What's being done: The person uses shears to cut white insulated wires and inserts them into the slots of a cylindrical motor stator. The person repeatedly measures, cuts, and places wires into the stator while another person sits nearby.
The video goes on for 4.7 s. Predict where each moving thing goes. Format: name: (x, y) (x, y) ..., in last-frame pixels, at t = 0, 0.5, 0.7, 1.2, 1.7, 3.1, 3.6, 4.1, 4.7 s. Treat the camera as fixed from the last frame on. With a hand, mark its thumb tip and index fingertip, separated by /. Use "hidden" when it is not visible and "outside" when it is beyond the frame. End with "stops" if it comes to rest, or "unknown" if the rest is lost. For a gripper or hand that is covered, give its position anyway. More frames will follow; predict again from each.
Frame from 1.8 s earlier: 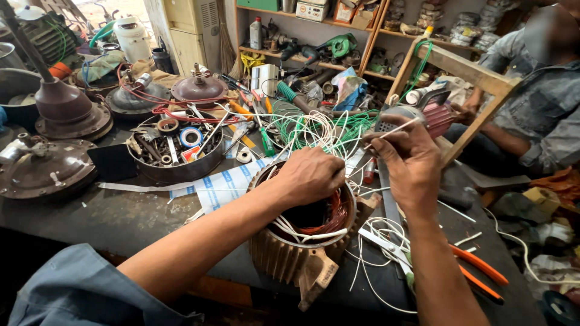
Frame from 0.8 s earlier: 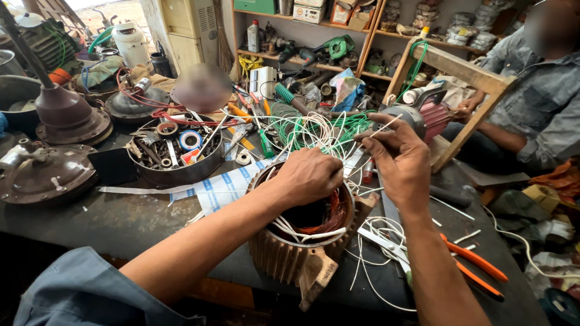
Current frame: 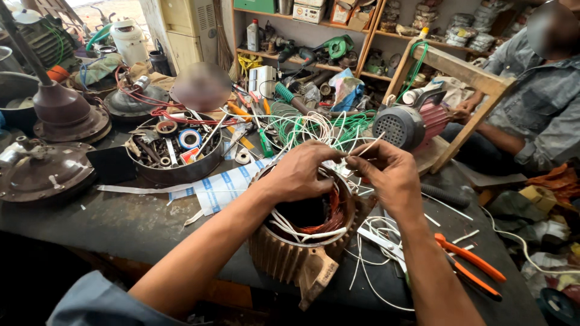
short white insulation sleeve: (367, 148) (368, 151) (364, 156) (355, 161) (344, 171) hidden hidden hidden hidden
green-handled shears: (396, 252) (396, 252) (396, 252) (396, 252) (396, 252) (396, 252) (396, 252) (396, 252) (410, 257)
long white lead wire: hidden hidden hidden (388, 148) (388, 148) hidden hidden (393, 151) (409, 161)
left hand: (329, 180)/(343, 153) (325, 177)/(351, 145) (328, 179)/(354, 133) (324, 184)/(350, 145) (321, 180)/(337, 145) (335, 184)/(358, 133) (336, 176)/(359, 137) (333, 167)/(350, 129) outside/(439, 321)
right hand: (351, 160)/(353, 157) (354, 164)/(355, 154) (350, 170)/(349, 159) (344, 174)/(344, 163) (336, 181)/(333, 167) (357, 168)/(355, 159) (351, 165)/(351, 156) (422, 195)/(422, 182) (432, 291)/(421, 257)

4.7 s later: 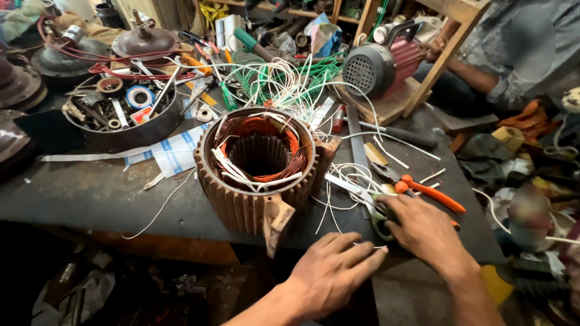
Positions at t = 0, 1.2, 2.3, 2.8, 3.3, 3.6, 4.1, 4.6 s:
green-handled shears: (367, 197) (398, 307) (359, 286) (361, 287) (400, 251) (336, 203) stops
short white insulation sleeve: hidden hidden hidden (319, 233) (338, 250) (349, 250) (341, 215) (351, 157)
left hand: (358, 277)/(383, 248) (338, 245)/(334, 222) (332, 242)/(327, 223) (331, 243)/(322, 220) (344, 255)/(349, 240) (352, 263)/(352, 229) (334, 236)/(327, 187) (290, 159)/(290, 116)
right hand: (387, 226)/(378, 197) outside/(395, 313) (346, 321)/(344, 278) (356, 311)/(350, 286) (382, 259)/(397, 217) (372, 239)/(369, 219) (357, 233)/(355, 217) (335, 174)/(336, 162)

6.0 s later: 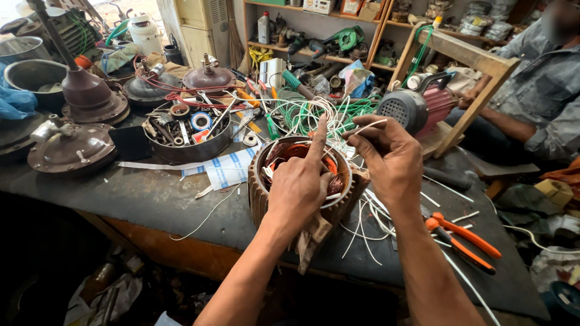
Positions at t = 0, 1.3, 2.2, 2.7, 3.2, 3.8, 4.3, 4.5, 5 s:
short white insulation sleeve: (367, 126) (361, 121) (362, 119) (364, 117) (363, 117) (363, 117) (361, 120) (354, 126) (349, 138)
right hand: (350, 138)/(356, 120) (348, 138)/(359, 120) (349, 136)/(357, 122) (350, 134)/(358, 121) (351, 135)/(358, 121) (352, 136)/(359, 119) (350, 138)/(356, 121) (346, 142)/(349, 128) (341, 155)/(344, 143)

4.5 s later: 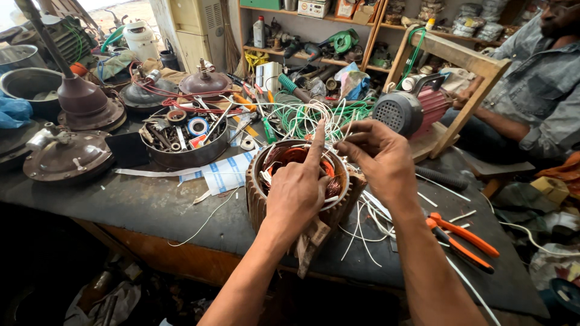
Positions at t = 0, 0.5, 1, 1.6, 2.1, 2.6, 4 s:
short white insulation sleeve: (349, 129) (344, 141) (343, 147) (337, 157) hidden hidden hidden
right hand: (341, 145)/(344, 131) (337, 157)/(339, 146) (336, 162)/(337, 155) (330, 173)/(333, 172) (332, 170)/(332, 166) (330, 176)/(330, 172) (325, 174)/(328, 173)

